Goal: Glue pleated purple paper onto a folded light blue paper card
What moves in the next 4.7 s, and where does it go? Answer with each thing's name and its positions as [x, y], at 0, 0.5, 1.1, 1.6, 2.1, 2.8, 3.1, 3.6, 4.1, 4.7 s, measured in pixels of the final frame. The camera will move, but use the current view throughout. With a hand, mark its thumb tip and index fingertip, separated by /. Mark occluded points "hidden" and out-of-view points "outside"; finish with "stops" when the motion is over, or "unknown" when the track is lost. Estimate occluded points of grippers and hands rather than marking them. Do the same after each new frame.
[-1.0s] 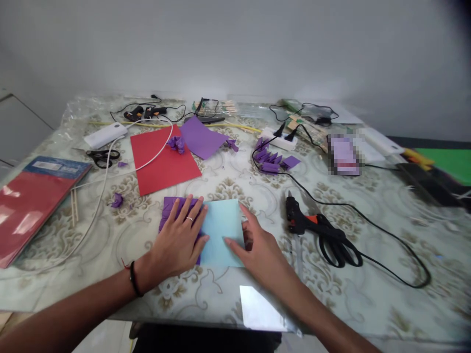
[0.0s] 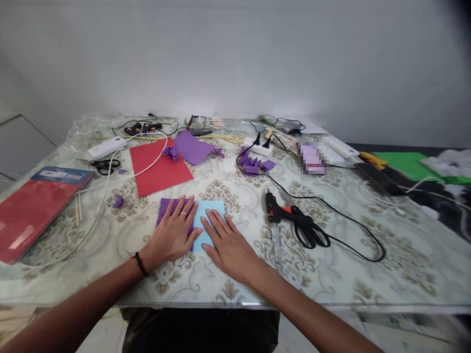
light blue card with pleated purple paper: [194, 226] [194, 226] [194, 232] [200, 165] [212, 154] [206, 128] [212, 148] [210, 151] [209, 155] [211, 156]
left hand: [201, 229]/[199, 205] [201, 230]/[200, 205] [176, 208]/[178, 184] [174, 171]/[182, 167] [189, 156]/[180, 169] [172, 135]/[182, 148] [178, 143]/[180, 152] unknown
right hand: [203, 245]/[200, 219] [203, 245]/[200, 220] [204, 215]/[203, 209] [232, 158]/[220, 161] [260, 127]/[271, 95] [238, 136]/[244, 153] [242, 141]/[235, 139] [232, 141]/[231, 155] [220, 149]/[217, 157] [223, 145]/[217, 144]

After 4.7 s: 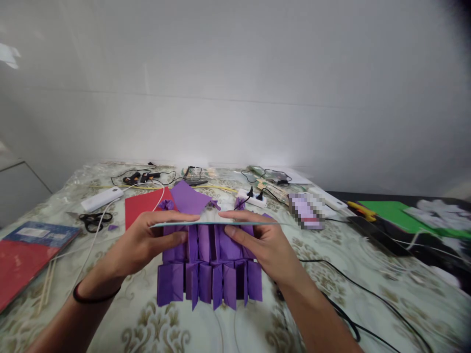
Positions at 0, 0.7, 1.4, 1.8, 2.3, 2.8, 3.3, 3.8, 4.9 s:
light blue card with pleated purple paper: [210, 237] [208, 227] [207, 232] [207, 227] [205, 235] [194, 289] [194, 302] [192, 315] [190, 307]
left hand: [196, 235]/[201, 225] [187, 224]/[182, 236] [185, 218]/[187, 222] [184, 218]/[188, 219] [183, 230]/[185, 243] [181, 279]/[167, 295] [169, 257]/[173, 250] [187, 317]/[194, 276] [184, 310]/[193, 281]
right hand: [223, 226]/[216, 218] [229, 224]/[223, 216] [227, 222]/[223, 220] [227, 221]/[224, 227] [221, 231]/[218, 240] [212, 286]/[213, 280] [209, 315]/[191, 348] outside outside/[176, 347]

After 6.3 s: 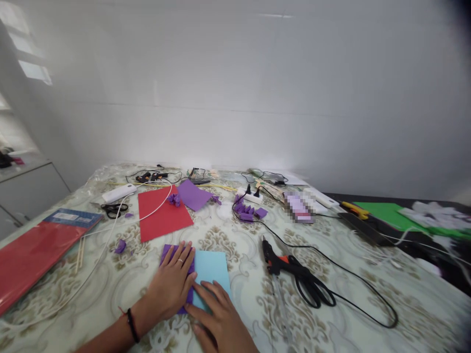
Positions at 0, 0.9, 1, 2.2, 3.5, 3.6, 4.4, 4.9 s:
left hand: [194, 273]/[196, 251] [191, 265]/[197, 252] [189, 264]/[197, 253] [197, 275]/[202, 247] stops
right hand: [198, 326]/[184, 307] [211, 196]/[214, 191] [211, 196]/[214, 191] [239, 246]/[249, 273] unknown

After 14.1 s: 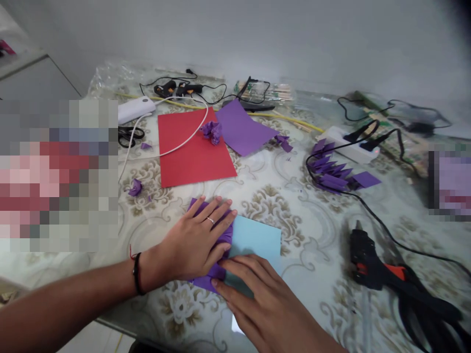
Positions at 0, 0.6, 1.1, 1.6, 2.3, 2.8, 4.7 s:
light blue card with pleated purple paper: [229, 251] [229, 251] [229, 251] [229, 251] [225, 264] [235, 276] [303, 255]
right hand: [233, 299]/[213, 285] [173, 245]/[170, 247] unknown

